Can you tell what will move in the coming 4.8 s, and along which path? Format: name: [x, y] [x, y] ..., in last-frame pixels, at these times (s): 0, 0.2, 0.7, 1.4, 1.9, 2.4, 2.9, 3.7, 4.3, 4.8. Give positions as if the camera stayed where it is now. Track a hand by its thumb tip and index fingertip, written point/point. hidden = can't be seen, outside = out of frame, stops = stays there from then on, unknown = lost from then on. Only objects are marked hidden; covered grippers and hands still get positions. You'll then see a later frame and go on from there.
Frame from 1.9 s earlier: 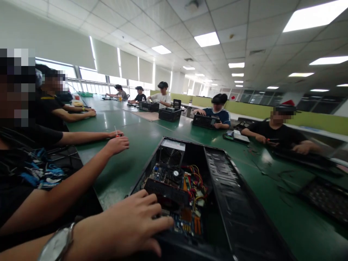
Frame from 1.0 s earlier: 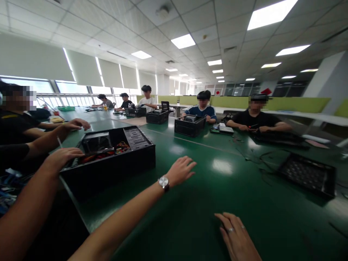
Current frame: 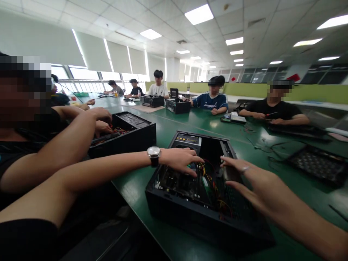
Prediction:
black computer case with black fan: [200, 185] [198, 185] [198, 185] [198, 185] [207, 178] [176, 139] [149, 133] [114, 133] stops
black computer case with blue fan: [178, 106] [178, 106] [178, 106] [178, 106] [178, 106] [178, 106] [178, 106] [178, 106] [178, 106] [202, 118]
left hand: [196, 177]/[204, 164] [183, 179]/[199, 166] [170, 166]/[191, 159] [191, 184]/[197, 167] [196, 210]/[198, 195] [185, 145]/[184, 146] [150, 134]/[155, 129] [193, 176]/[195, 168] [195, 153]/[198, 145] [207, 126]/[205, 121]
right hand: [231, 178]/[222, 160] [210, 182]/[203, 175] [193, 174]/[196, 170] [232, 174]/[227, 156] [258, 197]/[251, 177] [204, 134]/[209, 133] [210, 146]/[207, 145] [226, 193]/[220, 185] [226, 195]/[219, 186] [232, 189]/[225, 181]

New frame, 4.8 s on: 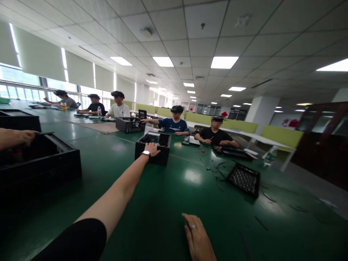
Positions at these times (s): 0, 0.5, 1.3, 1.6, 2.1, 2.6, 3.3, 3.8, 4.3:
black computer case with blue fan: [154, 147] [153, 205] [148, 235] [148, 235] [148, 235] [151, 225] [104, 170] stops
black computer case with grey rear panel: [130, 125] [130, 125] [130, 125] [130, 125] [130, 125] [130, 125] [130, 125] [130, 125] [162, 169]
small square CPU chip: hidden [220, 207] hidden hidden [170, 188] [213, 235] [153, 168] [199, 230] [208, 230]
blue CPU cooler fan: hidden hidden [141, 213] [142, 213] [144, 206] [136, 208] stops
left hand: [165, 151]/[164, 146] [153, 219]/[163, 202] [127, 236]/[155, 198] [129, 234]/[154, 198] [137, 223]/[160, 195] outside [79, 213]/[103, 198] [151, 197]/[156, 182] [158, 173]/[153, 178]
right hand: [188, 226]/[182, 215] [214, 220]/[216, 196] [153, 209]/[155, 202] [147, 209]/[151, 204] [174, 193]/[168, 187] [214, 239]/[219, 223] [151, 164]/[155, 163] [193, 230]/[193, 225] [205, 230]/[202, 213]

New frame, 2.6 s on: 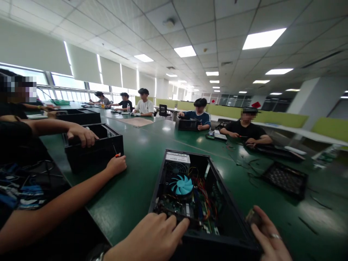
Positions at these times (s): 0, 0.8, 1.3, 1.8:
black computer case with blue fan: [196, 199] [152, 155] stops
black computer case with grey rear panel: [186, 125] [186, 125] [186, 125] [190, 160]
small square CPU chip: [252, 218] [186, 158] [233, 215] [250, 212]
left hand: [175, 241]/[185, 223] [140, 184]/[154, 176] [191, 180]/[194, 169] [193, 162]/[188, 166]
right hand: [256, 221]/[258, 211] [184, 154]/[186, 153] [227, 214]/[225, 211] [247, 211]/[242, 198]

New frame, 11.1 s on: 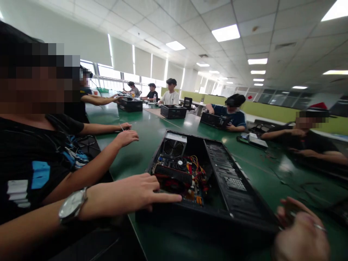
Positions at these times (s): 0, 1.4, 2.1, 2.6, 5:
large black computer case with drive bays: [201, 181] [150, 137] stops
black computer case with black fan: [215, 120] [215, 120] [225, 145] [237, 193] [203, 164]
left hand: [150, 199]/[180, 196] [206, 201]/[212, 203] [225, 147]/[223, 141] [229, 193]/[227, 188] [180, 182]/[186, 173]

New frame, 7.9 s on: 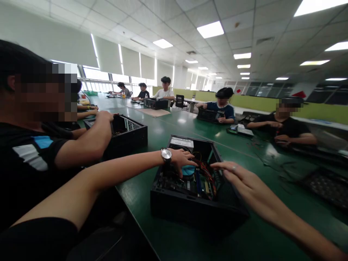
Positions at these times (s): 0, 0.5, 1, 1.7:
left hand: [184, 176]/[199, 166] [177, 177]/[197, 162] [180, 174]/[196, 158] [187, 175]/[196, 159]
right hand: [226, 170]/[214, 167] [204, 173]/[201, 168] [188, 170]/[190, 167] [208, 161]/[205, 155]

